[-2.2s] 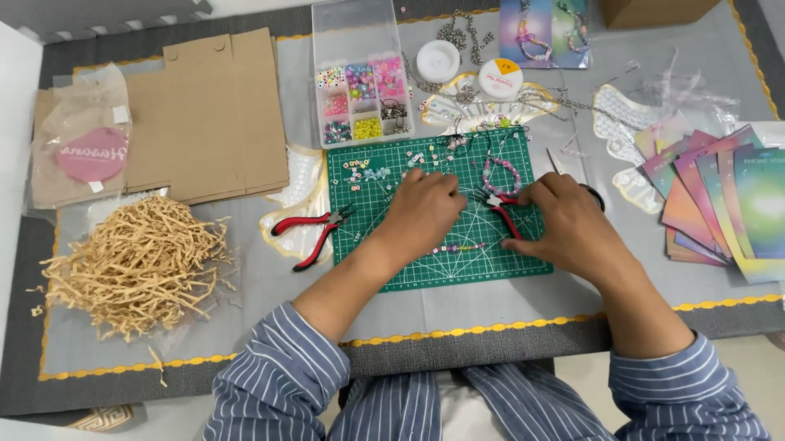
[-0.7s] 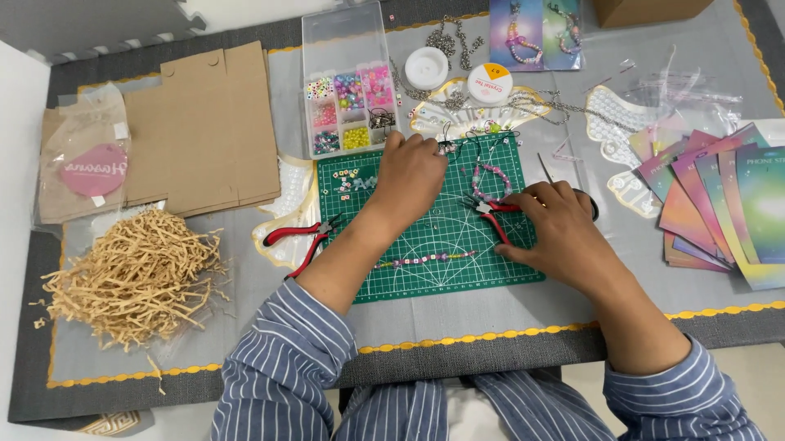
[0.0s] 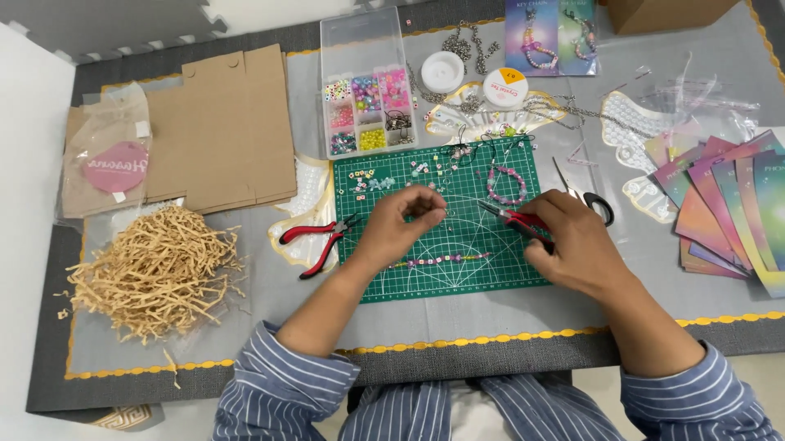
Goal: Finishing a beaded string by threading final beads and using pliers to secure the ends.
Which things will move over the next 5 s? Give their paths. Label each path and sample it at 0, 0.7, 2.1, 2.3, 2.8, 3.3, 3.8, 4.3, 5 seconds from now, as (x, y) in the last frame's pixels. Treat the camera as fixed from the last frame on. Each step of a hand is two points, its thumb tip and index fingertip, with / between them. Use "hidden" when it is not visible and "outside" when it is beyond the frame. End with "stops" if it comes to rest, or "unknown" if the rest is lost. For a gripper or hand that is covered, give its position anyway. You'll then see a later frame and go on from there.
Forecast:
red-handled round-nose pliers: (518, 220) (480, 259) (488, 255) (487, 253) (490, 250) (490, 248) (486, 247) stops
red-handled pliers: (328, 235) (328, 235) (334, 230) (336, 234) (399, 245) (442, 253) (441, 252) (448, 260) (444, 255)
left hand: (444, 219)/(444, 207) (447, 226)/(443, 218) (330, 253)/(317, 217) (331, 266)/(315, 225) (403, 269)/(406, 240) (446, 281)/(442, 249) (443, 275)/(429, 235) (455, 279)/(431, 255) (450, 273)/(431, 253)
right hand: (530, 245)/(520, 217) (488, 254)/(460, 279) (494, 248)/(474, 280) (492, 248)/(472, 280) (499, 246)/(478, 277) (501, 242)/(478, 276) (497, 241)/(475, 275) (491, 239)/(470, 276) (490, 238)/(470, 274)

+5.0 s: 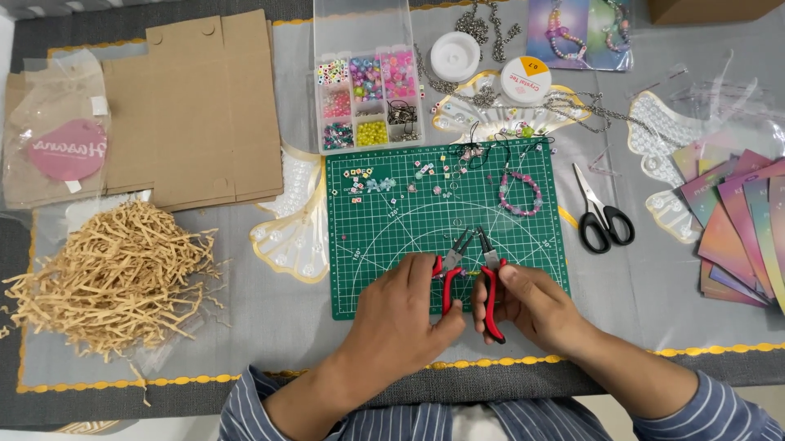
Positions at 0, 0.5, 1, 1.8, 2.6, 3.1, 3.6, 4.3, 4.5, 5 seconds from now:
left hand: (456, 303)/(434, 277) (456, 307)/(435, 299) (451, 311)/(423, 309) (455, 309)/(430, 282) (459, 306)/(442, 290) (464, 309)/(446, 296) (468, 309)/(451, 296) (472, 311)/(455, 292) (474, 315)/(452, 292) (469, 309)/(451, 288)

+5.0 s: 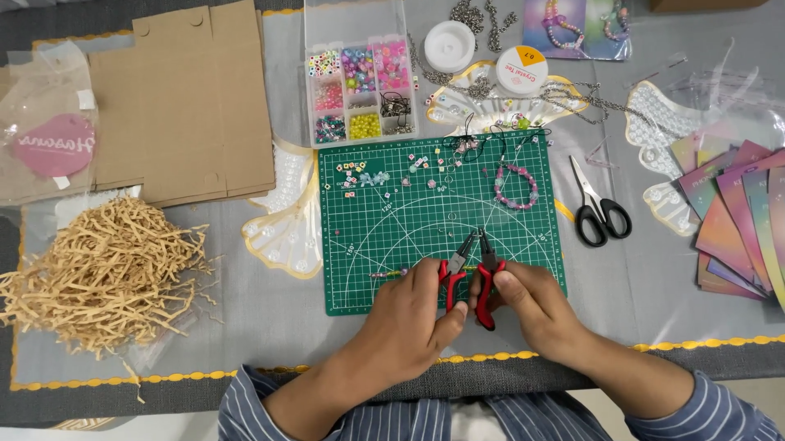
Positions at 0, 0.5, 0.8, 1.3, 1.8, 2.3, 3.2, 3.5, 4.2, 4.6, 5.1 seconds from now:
red-handled round-nose pliers: (491, 274) (493, 278) (491, 278) (524, 242) (517, 243) (539, 343) stops
red-handled pliers: (451, 274) (457, 280) (457, 279) (412, 257) (356, 238) (364, 240) (374, 248) (375, 248) (378, 244) (383, 226) (398, 241)
beaded string with letter beads: (399, 273) (399, 273) (399, 273) (399, 273) (399, 273) (399, 273) (399, 273) (399, 273) (399, 273) (433, 288) (480, 277)
left hand: (465, 305)/(447, 284) (474, 308)/(462, 286) (473, 309)/(458, 288) (424, 294)/(414, 260) (372, 262)/(360, 232) (378, 266)/(369, 244) (386, 273)/(378, 247) (386, 276)/(373, 241) (390, 275)/(376, 240) (394, 260)/(380, 221) (406, 275)/(396, 233)
right hand: (500, 274)/(473, 295) (505, 279)/(473, 299) (502, 279)/(471, 299) (521, 257)/(513, 222) (516, 256)/(533, 228) outside outside outside (499, 278)/(499, 260) (497, 272)/(496, 267) (471, 255)/(466, 244)

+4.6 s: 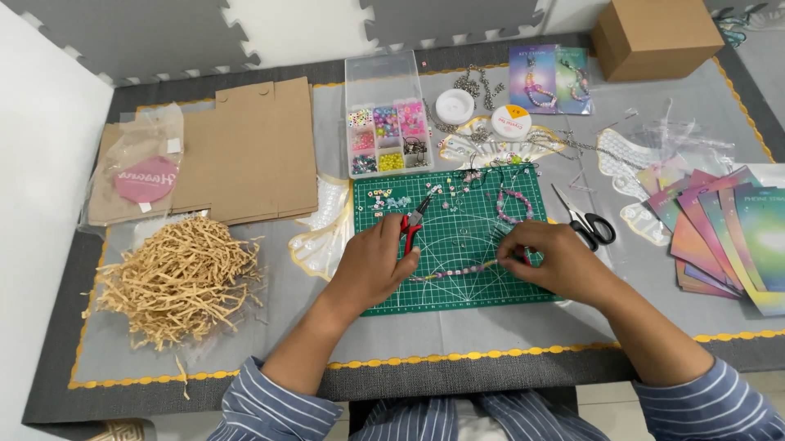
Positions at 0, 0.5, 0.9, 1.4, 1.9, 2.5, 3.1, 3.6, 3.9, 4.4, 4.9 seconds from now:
red-handled round-nose pliers: (520, 249) (520, 249) (520, 249) (520, 249) (520, 249) (520, 249) (506, 229) (527, 246) (507, 232) (493, 230) (497, 235)
red-handled pliers: (410, 228) (421, 240) (430, 247) (437, 254) (435, 256) (407, 236) (426, 252) stops
beaded string with letter beads: (451, 273) (489, 263) (483, 256) (490, 236) (487, 238) (441, 255) (455, 250) stops
left hand: (419, 253)/(406, 227) (430, 263)/(419, 237) (437, 269)/(429, 245) (447, 278)/(433, 261) (444, 277)/(433, 261) (418, 255)/(406, 235) (435, 274)/(424, 254) (432, 276)/(420, 263) (430, 273)/(417, 263) (429, 273)/(416, 262) (428, 276)/(416, 256)
right hand: (503, 263)/(501, 259) (480, 248)/(476, 238) (461, 235)/(461, 223) (464, 225)/(466, 229) (462, 228)/(464, 222) (449, 245)/(433, 248) (501, 254)/(499, 238) (546, 279)/(538, 242) (539, 227)/(510, 226) (516, 230)/(496, 227) (523, 234)/(510, 230)

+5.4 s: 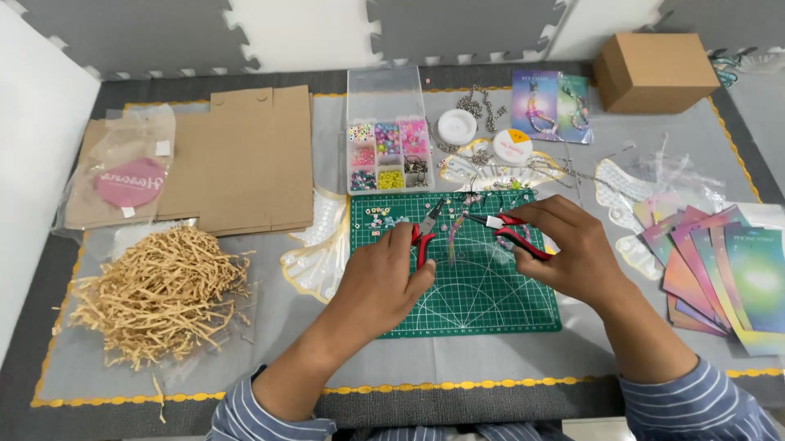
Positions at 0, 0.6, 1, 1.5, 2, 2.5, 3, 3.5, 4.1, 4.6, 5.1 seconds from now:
red-handled round-nose pliers: (509, 227) (507, 210) (500, 215) (497, 216) (497, 217) (499, 217) (499, 217) (501, 217) (512, 219) (518, 223) (518, 225)
red-handled pliers: (421, 238) (425, 235) (426, 245) (426, 246) (428, 247) (428, 246) (428, 246) (429, 246) (435, 248) (438, 260) (436, 258)
beaded string with letter beads: (453, 238) (457, 222) (449, 221) (448, 222) (449, 225) (450, 224) (450, 225) (450, 225) (458, 224) (463, 224) (464, 229)
left hand: (432, 266)/(414, 237) (434, 267)/(416, 257) (435, 279)/(416, 265) (436, 280)/(415, 268) (434, 280)/(416, 270) (436, 281)/(415, 271) (436, 280)/(416, 269) (437, 281)/(418, 270) (444, 286)/(424, 270) (445, 297)/(427, 276) (446, 296)/(425, 276)
right hand: (515, 244)/(509, 215) (517, 223)/(519, 207) (513, 228)/(515, 216) (512, 230)/(513, 218) (512, 231)/(513, 218) (516, 230)/(514, 217) (513, 232)/(514, 217) (515, 231)/(515, 216) (526, 227)/(528, 217) (532, 241)/(537, 221) (531, 241)/(537, 221)

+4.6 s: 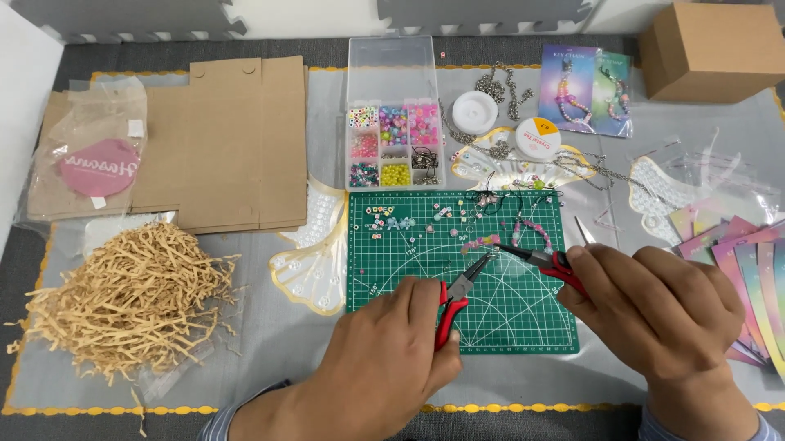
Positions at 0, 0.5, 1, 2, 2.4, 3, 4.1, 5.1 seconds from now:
red-handled round-nose pliers: (556, 266) (555, 268) (562, 260) (532, 294) (534, 297) (567, 286) (617, 328) (611, 334)
red-handled pliers: (450, 303) (448, 302) (445, 298) (412, 299) (398, 298) (371, 306) stops
beaded string with letter beads: (480, 244) (479, 248) (492, 247) (460, 289) (460, 287) (505, 285) (508, 317) (502, 313)
left hand: (455, 335)/(434, 309) (456, 336)/(432, 309) (453, 331)/(430, 302) (411, 324)/(394, 299) (396, 324)/(382, 291) (516, 307)/(509, 283) (542, 317)/(539, 314) (545, 324)/(545, 323)
right hand: (566, 280)/(574, 255) (565, 280)/(574, 255) (575, 260)/(574, 246) (537, 312)/(526, 280) (540, 316)/(525, 284) (579, 313)/(560, 276) (611, 332)/(613, 291) (606, 345)/(611, 299)

